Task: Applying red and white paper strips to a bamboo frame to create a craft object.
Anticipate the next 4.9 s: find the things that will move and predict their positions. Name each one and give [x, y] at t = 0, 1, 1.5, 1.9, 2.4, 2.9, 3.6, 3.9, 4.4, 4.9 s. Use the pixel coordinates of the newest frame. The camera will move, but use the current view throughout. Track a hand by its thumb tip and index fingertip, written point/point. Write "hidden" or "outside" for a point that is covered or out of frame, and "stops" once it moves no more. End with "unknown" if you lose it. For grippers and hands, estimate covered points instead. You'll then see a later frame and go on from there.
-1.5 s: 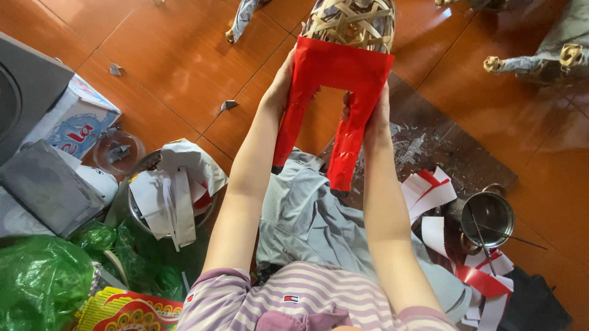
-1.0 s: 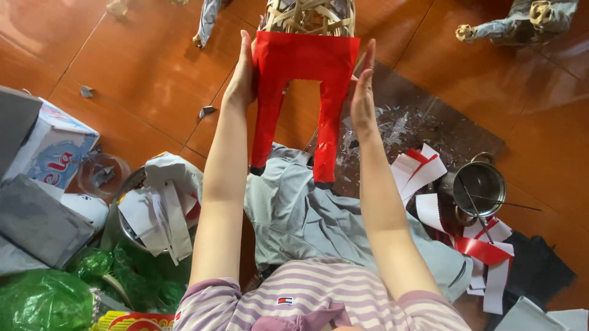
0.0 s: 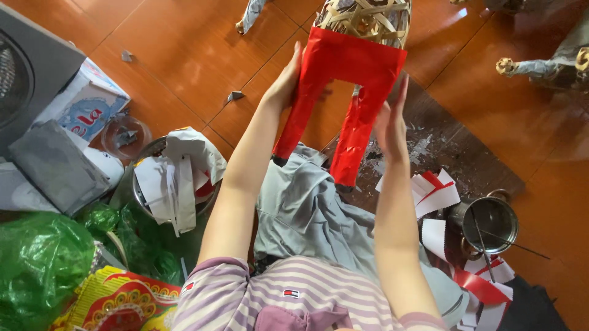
bamboo horse frame with red paper legs: [355, 57] [336, 48] stops
red and white paper strip: hidden [394, 198] [406, 218] [376, 197] [357, 195] [351, 192] [356, 190] [356, 182] stops
thin glue brush: [482, 245] [482, 245] [482, 245] [482, 245] [475, 227] [478, 230] [406, 199] [373, 185] [366, 215] [374, 234]
left hand: [297, 44]/[327, 59] [347, 184]/[349, 186] [352, 187]/[355, 189] [372, 215]/[376, 213] [358, 205]/[364, 199] [352, 205]/[358, 190] [360, 196]/[363, 190] [351, 199]/[354, 192] [346, 197]/[352, 201] [351, 192]/[358, 194]
right hand: [408, 90]/[382, 76] [384, 222]/[399, 218] [413, 226]/[418, 223] [378, 204]/[399, 196] [469, 233]/[489, 235] [479, 240]/[484, 243] [405, 234]/[401, 227] [383, 215]/[381, 199] [368, 247]/[367, 235] [374, 261]/[374, 254]

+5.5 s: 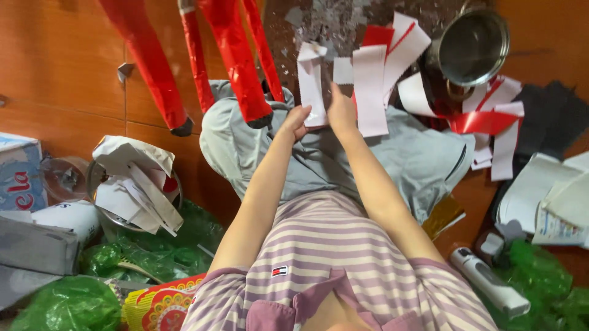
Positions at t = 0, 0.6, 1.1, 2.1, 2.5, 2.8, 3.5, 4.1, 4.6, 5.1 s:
bamboo horse frame with red paper legs: [189, 37] [189, 37] [189, 37] [189, 37] [189, 37] [189, 37] [189, 37] outside outside outside
red and white paper strip: [312, 85] [314, 81] [310, 84] [319, 97] [342, 101] [286, 69] outside outside outside outside
thin glue brush: [327, 72] [320, 70] [365, 69] [458, 67] stops
left hand: [312, 104]/[320, 102] [317, 105]/[323, 102] [316, 96]/[323, 93] [315, 101]/[315, 97] [329, 121]/[327, 112] [228, 87]/[211, 74] outside outside outside outside
right hand: [336, 97]/[333, 82] [335, 100]/[326, 85] [367, 153]/[364, 147] [336, 110]/[336, 106] [338, 106]/[337, 85] [345, 51]/[338, 46] outside outside outside outside

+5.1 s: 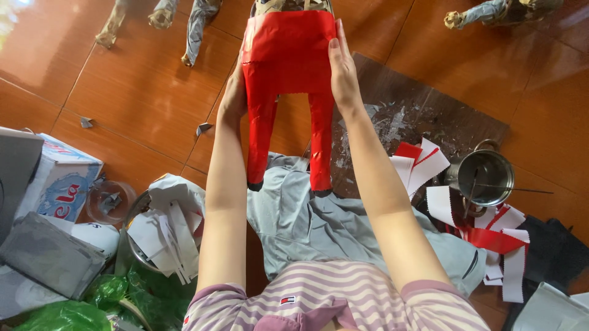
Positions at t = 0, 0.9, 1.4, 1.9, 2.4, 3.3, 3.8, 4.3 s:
bamboo horse frame with red paper legs: [290, 63] [299, 83] stops
red and white paper strip: [290, 37] [308, 64] stops
red and white paper strip: hidden hidden [403, 185] [376, 174] [369, 165] [360, 165] stops
thin glue brush: [471, 191] [471, 191] [471, 191] [471, 191] [468, 188] [371, 187] [391, 215] [400, 184]
left hand: [240, 56]/[259, 52] [249, 98]/[261, 85] [330, 190]/[338, 192] [371, 181]/[373, 183] [361, 162]/[360, 163] [356, 186]/[360, 186] stops
right hand: [337, 40]/[340, 19] [357, 130]/[355, 117] [400, 201]/[404, 194] [388, 200]/[396, 187] [474, 210]/[475, 200] [388, 217]/[383, 203] [399, 241]/[396, 234] [401, 215]/[402, 200]

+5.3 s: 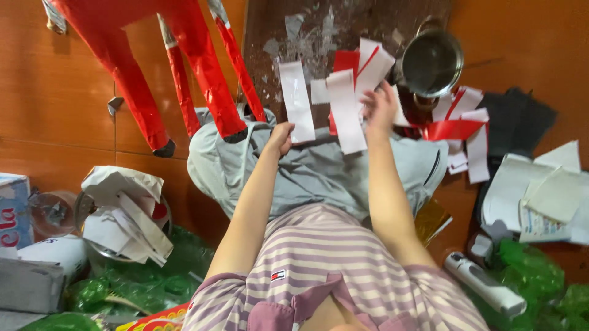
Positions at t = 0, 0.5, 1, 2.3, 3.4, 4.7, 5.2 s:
bamboo horse frame with red paper legs: [147, 23] [147, 23] [147, 23] [147, 23] outside outside [143, 2]
red and white paper strip: [296, 101] [318, 118] [292, 99] outside outside hidden hidden
left hand: [294, 122]/[301, 120] [306, 122]/[312, 121] [284, 115]/[275, 95] outside [148, 71]/[155, 67] [28, 144]/[60, 105] [153, 100]/[145, 79]
right hand: [377, 91]/[382, 77] [335, 134]/[344, 109] [294, 101]/[288, 86] outside [220, 34]/[215, 23] [262, 74]/[257, 58] [253, 76]/[236, 63]

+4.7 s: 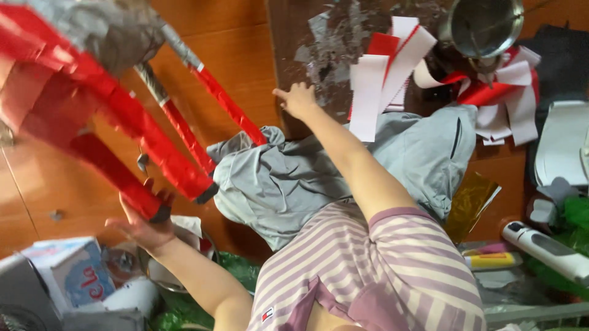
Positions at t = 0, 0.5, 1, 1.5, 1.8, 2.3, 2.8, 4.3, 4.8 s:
bamboo horse frame with red paper legs: [78, 83] [154, 105] [199, 114] [249, 110] [251, 113] [230, 113] [255, 120] stops
red and white paper strip: [368, 97] [368, 97] [368, 97] [368, 97] [368, 97] [368, 97] [418, 100] [345, 113] [347, 110]
thin glue brush: [473, 44] [473, 44] [473, 44] [473, 44] [473, 44] [473, 44] [513, 37] [367, 156] [364, 102]
left hand: [104, 227]/[121, 185] [189, 169]/[180, 148] [237, 140]/[218, 122] [241, 103]/[228, 90] [243, 111]/[234, 103] [266, 146]/[262, 143] [383, 126]/[362, 116] [344, 130]/[352, 127] [341, 130]/[349, 126]
right hand: [281, 105]/[274, 91] [270, 124]/[253, 113] [281, 144]/[274, 114] [302, 108]/[290, 108] [289, 127]/[283, 106] [362, 127]/[365, 119] [499, 62]/[514, 46] [392, 178]/[385, 169] [383, 130]/[379, 114]

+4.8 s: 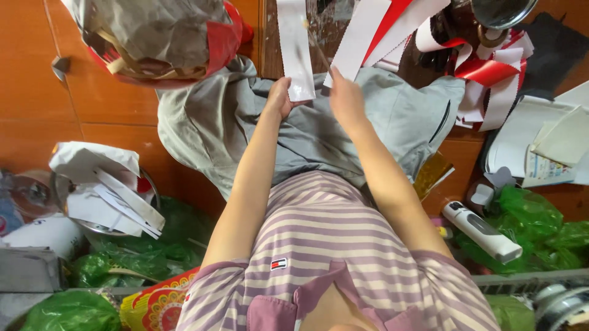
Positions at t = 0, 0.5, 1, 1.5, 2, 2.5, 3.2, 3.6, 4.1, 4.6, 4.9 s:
bamboo horse frame with red paper legs: [155, 37] [155, 37] [155, 37] [155, 37] [155, 37] [155, 37] outside outside outside outside outside
red and white paper strip: [295, 51] [295, 55] [297, 51] [294, 88] [185, 145] [99, 101] [138, 59] [165, 58] [138, 55] [127, 63] [127, 63]
thin glue brush: [318, 46] [315, 35] [501, 7] [479, 18] [455, 29] [455, 29] [455, 29] [455, 29] [455, 29] hidden hidden
left hand: [289, 77]/[299, 74] [288, 83]/[298, 80] [288, 59]/[300, 54] [285, 78]/[277, 56] [194, 131]/[180, 128] [78, 35]/[93, 26] outside outside [69, 38]/outside [40, 46]/[35, 13] [263, 89]/[259, 79]
right hand: [334, 86]/[332, 66] [334, 72]/[332, 52] [477, 47]/[496, 24] [316, 85]/[318, 85] [278, 103]/[275, 96] [247, 34]/[237, 36] outside outside outside outside [379, 11]/[384, 1]

